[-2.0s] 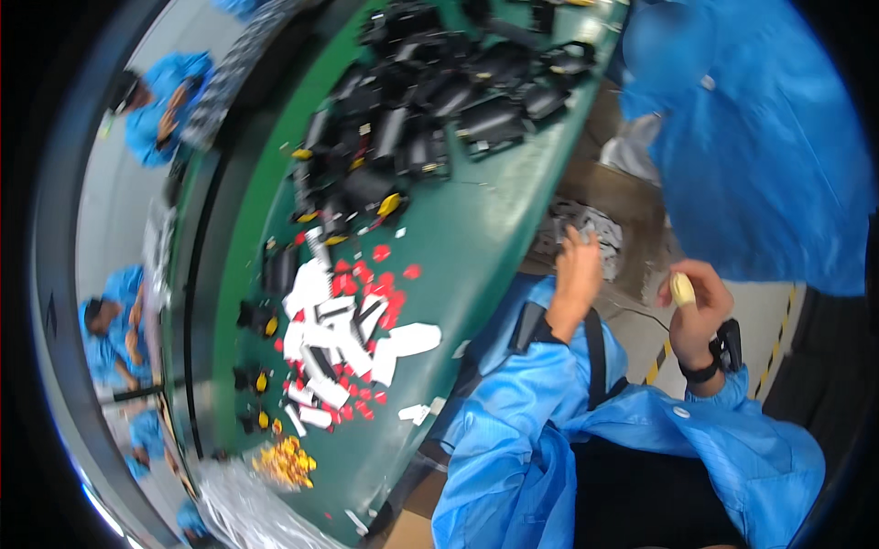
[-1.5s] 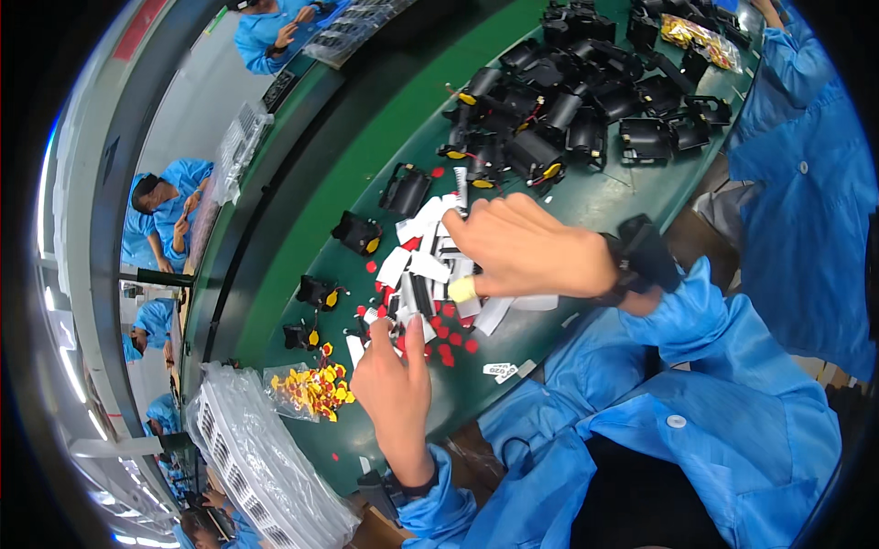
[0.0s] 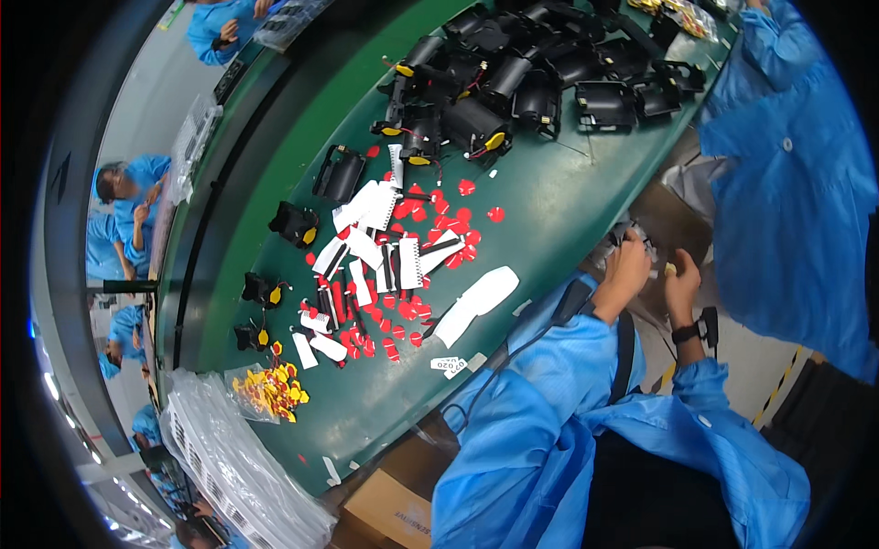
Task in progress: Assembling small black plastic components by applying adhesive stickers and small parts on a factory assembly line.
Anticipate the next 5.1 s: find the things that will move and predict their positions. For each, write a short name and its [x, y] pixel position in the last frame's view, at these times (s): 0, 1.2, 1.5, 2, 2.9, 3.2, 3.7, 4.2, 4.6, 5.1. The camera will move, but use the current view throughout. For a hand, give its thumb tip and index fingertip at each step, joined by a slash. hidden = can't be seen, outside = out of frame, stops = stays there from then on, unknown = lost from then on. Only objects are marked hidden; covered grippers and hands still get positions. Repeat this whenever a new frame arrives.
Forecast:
wide white backing paper: [475, 305] [504, 274] [593, 210] [660, 251] hidden hidden hidden hidden hidden hidden
small white backing scraps: [321, 338] [329, 300] [306, 341] hidden hidden hidden hidden hidden hidden hidden
bunch of white backing papers: [367, 206] [367, 206] [367, 206] [367, 206] [353, 222] [348, 219] hidden hidden hidden hidden
bunch of black and white backing strips: [412, 261] [412, 261] [412, 261] [412, 261] [412, 261] [412, 261] [412, 261] [412, 261] [373, 263] [410, 208]
left hand: [646, 254]/[634, 246] [327, 316]/[317, 318] [290, 320]/[291, 319] [661, 287]/[663, 272] [354, 256]/[329, 238] [335, 251]/[328, 246] [641, 269]/[640, 254] [434, 305]/[413, 295] [361, 291]/[343, 291] [326, 293]/[320, 298]
right hand: [674, 264]/[678, 248] [512, 283]/[510, 264] [598, 234]/[589, 228] [667, 267]/[674, 246] [393, 215]/[379, 210] [396, 201]/[388, 194] [659, 279]/[660, 267] [481, 281]/[426, 252] [412, 271]/[403, 263] [426, 209]/[402, 198]

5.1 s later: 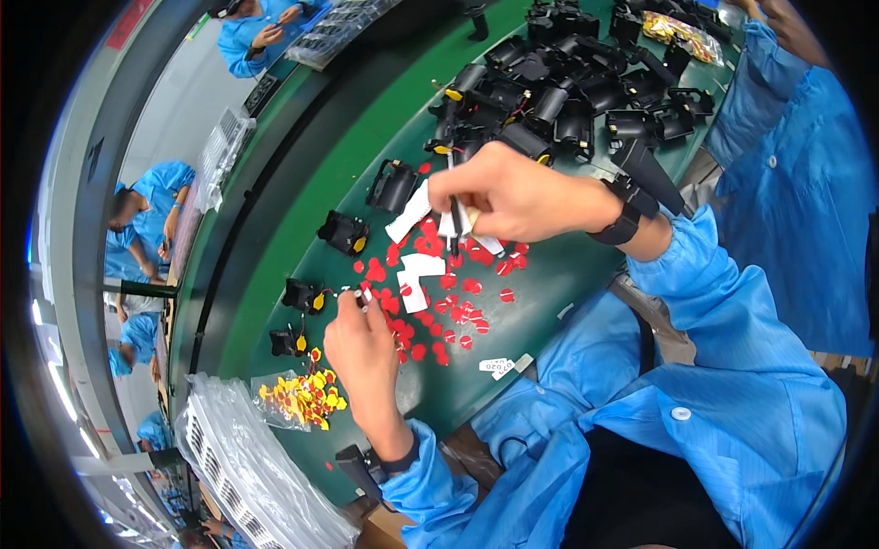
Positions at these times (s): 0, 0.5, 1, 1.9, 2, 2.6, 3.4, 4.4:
bunch of black and white backing strips: [460, 220] [693, 253] hidden hidden hidden hidden hidden hidden
small white scrap with black strip: [348, 351] [348, 351] [348, 351] [345, 348] [345, 352] [352, 339] [354, 410] [492, 432]
white backing pieces: [420, 269] [420, 269] [420, 269] [383, 313] [379, 317] [383, 312] [383, 308] [629, 288]
left hand: [370, 301]/[363, 306] [668, 290]/[668, 275] [597, 377]/[603, 361] [361, 344]/[350, 350] [363, 346]/[353, 354] [363, 350]/[354, 355] [369, 417]/[372, 426] [496, 442]/[490, 421]
right hand: [474, 220]/[454, 209] [702, 254]/[706, 233] [652, 282]/[647, 272] [383, 296]/[367, 290] [380, 298]/[365, 292] [388, 298]/[378, 291] [388, 291]/[380, 292] [594, 294]/[574, 276]

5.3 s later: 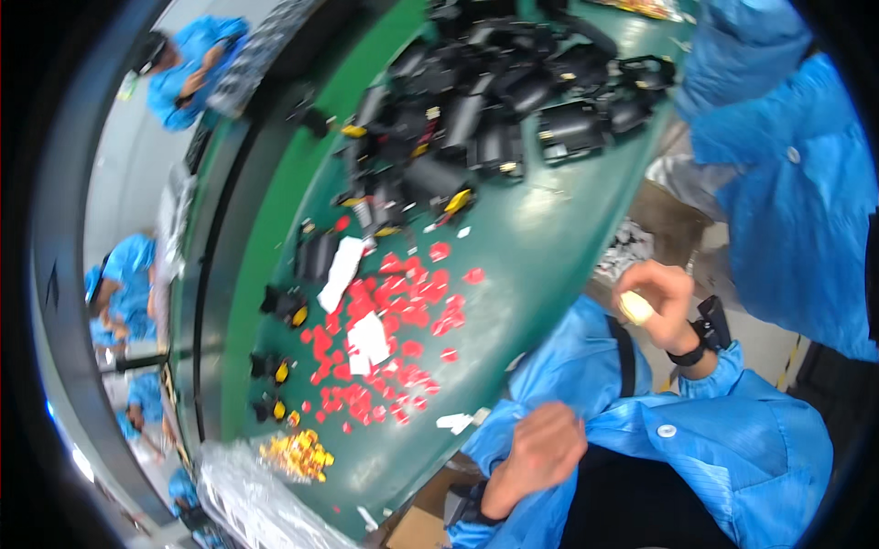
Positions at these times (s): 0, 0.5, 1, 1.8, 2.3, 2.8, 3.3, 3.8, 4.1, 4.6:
long white backing paper: [341, 273] [331, 303] [333, 278] [383, 349] [489, 338] [631, 254] hidden hidden hidden hidden
short white backing strip: [367, 340] [380, 326] [376, 342] [329, 371] [376, 324] hidden hidden hidden hidden hidden
left hand: [578, 422]/[564, 437] [379, 339]/[364, 349] [374, 354]/[362, 360] [323, 372]/[320, 366] [348, 300]/[338, 303] [635, 379]/[632, 373] [641, 329]/[635, 323] [377, 340]/[369, 340] [347, 346]/[339, 335] [377, 282]/[358, 287]
right hand: [624, 302]/[620, 292] [373, 282]/[354, 277] [365, 264]/[350, 252] [395, 331]/[374, 331] [527, 298]/[499, 289] [649, 261]/[649, 253] [644, 291]/[636, 282] [386, 284]/[381, 278] [407, 291]/[398, 281] [357, 206]/[324, 199]

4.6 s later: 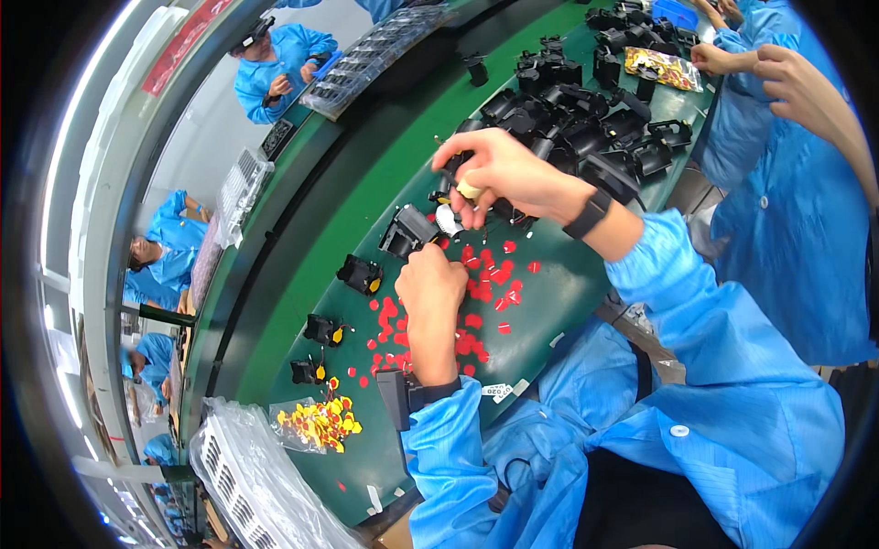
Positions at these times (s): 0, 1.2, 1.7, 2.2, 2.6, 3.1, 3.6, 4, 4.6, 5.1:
open cardboard box: [414, 535] [414, 535] [414, 535] [414, 535] [414, 535] [414, 535] outside outside outside [482, 532]
small white backing piece: hidden [435, 402] [464, 396] [644, 283] hidden hidden hidden hidden hidden hidden
curled white backing scrap: [448, 220] [453, 203] [431, 188] [666, 289] hidden hidden hidden hidden hidden hidden
left hand: [452, 266]/[432, 269] [452, 406]/[448, 415] [485, 398]/[481, 407] [650, 295]/[640, 286] [623, 360]/[619, 359] [506, 519]/[510, 520] outside outside [566, 548]/outside [483, 485]/[482, 479]
right hand: [469, 187]/[441, 178] [483, 238]/[486, 231] [436, 207]/[437, 196] [680, 286]/[675, 285] [659, 293]/[655, 295] [597, 342]/[588, 341] [523, 499]/[516, 501] [504, 502]/[491, 503] [539, 506]/[533, 502] [541, 474]/[534, 466]

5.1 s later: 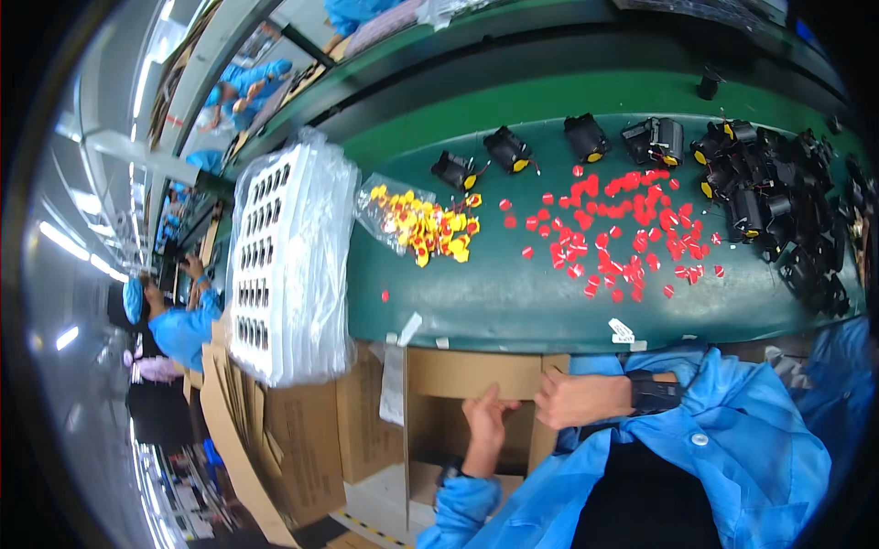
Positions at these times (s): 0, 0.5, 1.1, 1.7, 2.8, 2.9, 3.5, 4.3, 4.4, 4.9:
open cardboard box: [474, 432] [449, 417] [444, 426] [445, 440] [474, 417] [477, 413] [472, 390] [473, 389] [467, 391] [464, 400]
pile of red sticker backings: [618, 226] [618, 226] [618, 226] [618, 226] [618, 226] [618, 226] [618, 226] [600, 224] [580, 226] [580, 242]
left hand: [491, 387]/[492, 382] [497, 393]/[491, 386] [500, 401]/[496, 404] [528, 390]/[518, 393] [570, 406]/[559, 407] [570, 405]/[562, 406] [564, 398]/[560, 399] stops
right hand: [556, 421]/[557, 410] [531, 445]/[533, 438] [553, 444]/[557, 434] [549, 413]/[548, 401] [555, 337]/[548, 314] [559, 340]/[555, 316] [615, 307]/[643, 242] [615, 231]/[641, 183] [589, 259]/[604, 202] [556, 237]/[561, 180]

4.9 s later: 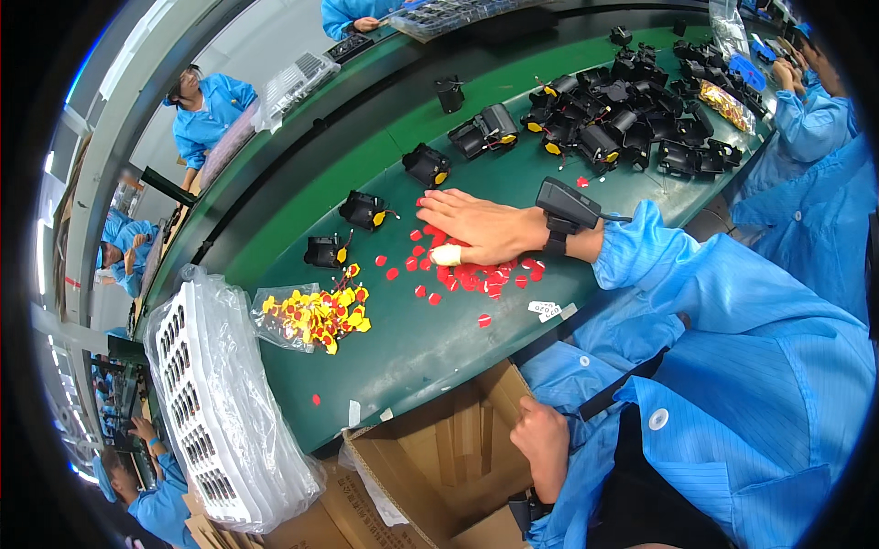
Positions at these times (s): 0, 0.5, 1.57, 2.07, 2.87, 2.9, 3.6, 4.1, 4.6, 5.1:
open cardboard box: [446, 460] [450, 464] [466, 481] [471, 476] stops
pile of red sticker backings: [467, 261] [466, 265] [445, 441] [466, 474] stops
left hand: [538, 408]/[536, 414] [542, 406]/[539, 410] [573, 390]/[573, 386] [576, 388]/[568, 380] [579, 405]/[574, 400] [579, 407]/[574, 401] [589, 421]/[566, 413] [496, 444]/[494, 435] [453, 443]/[454, 420] [457, 436]/[463, 425]
right hand: [443, 268]/[424, 217] [449, 320]/[418, 289] [455, 462]/[429, 443] [505, 457]/[503, 447] [519, 476]/[514, 470] [505, 474]/[502, 468] [501, 479]/[498, 475] [541, 440]/[536, 438] [506, 427]/[490, 408] [536, 454]/[519, 441]

